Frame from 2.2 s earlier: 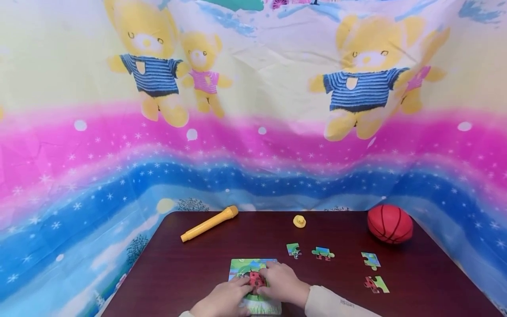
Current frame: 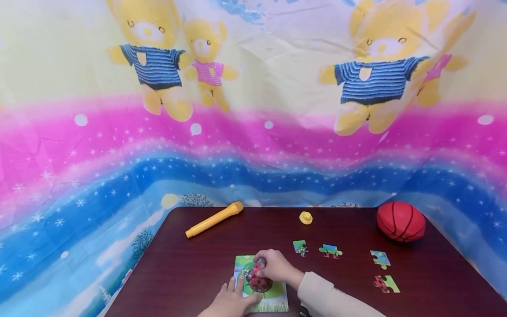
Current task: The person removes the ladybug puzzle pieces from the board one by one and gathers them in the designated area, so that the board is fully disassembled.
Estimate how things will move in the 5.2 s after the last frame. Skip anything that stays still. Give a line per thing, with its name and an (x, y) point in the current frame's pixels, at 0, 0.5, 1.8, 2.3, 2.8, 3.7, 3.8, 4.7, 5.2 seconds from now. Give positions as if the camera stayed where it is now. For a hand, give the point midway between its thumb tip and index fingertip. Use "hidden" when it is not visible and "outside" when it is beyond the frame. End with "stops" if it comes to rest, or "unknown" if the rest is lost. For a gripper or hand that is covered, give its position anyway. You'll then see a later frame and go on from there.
red puzzle piece with black spots: (260, 266) (267, 264) (336, 278) (332, 273) stops
left hand: (260, 306) (259, 305) (259, 308) (260, 308) (261, 308) (242, 295) (242, 296) (236, 297) (232, 297)
right hand: (258, 271) (268, 257) (337, 268) (335, 267) (333, 265) (279, 275) (275, 276) (244, 287) (232, 290)

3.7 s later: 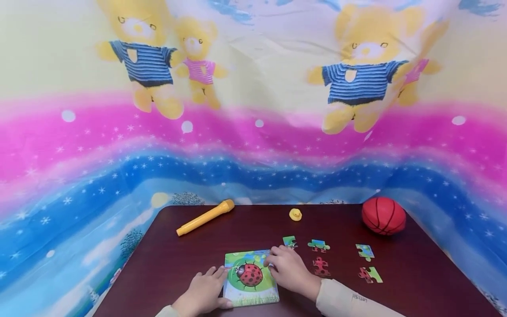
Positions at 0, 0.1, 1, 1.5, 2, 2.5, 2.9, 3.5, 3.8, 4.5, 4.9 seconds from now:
green puzzle piece with ladybug head: (236, 272) (236, 272) (236, 272) (236, 272) (227, 275) (225, 270) (225, 271) (223, 271) (225, 266) (285, 259) (287, 266)
left hand: (233, 290) (232, 290) (226, 291) (222, 291) stops
right hand: (269, 268) (265, 270) (235, 281) (223, 285) (223, 284) (225, 276) (224, 278) (225, 281) (229, 269) (281, 254) (284, 262)

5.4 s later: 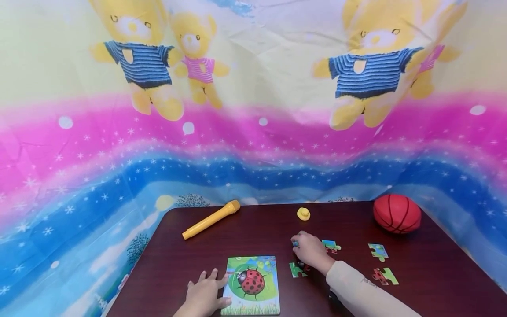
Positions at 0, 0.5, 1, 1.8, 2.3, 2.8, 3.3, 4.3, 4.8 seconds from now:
light green and white corner puzzle piece: (270, 304) (270, 304) hidden hidden (268, 300) (268, 295) (296, 285) (396, 315) (406, 312)
left hand: (232, 293) (232, 294) (233, 293) (239, 296) (239, 297) (241, 300) stops
right hand: (294, 250) (291, 251) (269, 291) (268, 305) (269, 300) (271, 291) (302, 283) (396, 306) (406, 305)

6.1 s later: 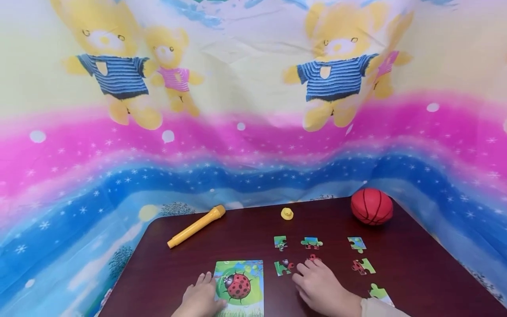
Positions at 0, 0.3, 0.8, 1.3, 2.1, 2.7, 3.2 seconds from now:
right hand: (299, 287) (283, 289) (251, 294) (236, 305) (242, 311) (245, 302) unknown

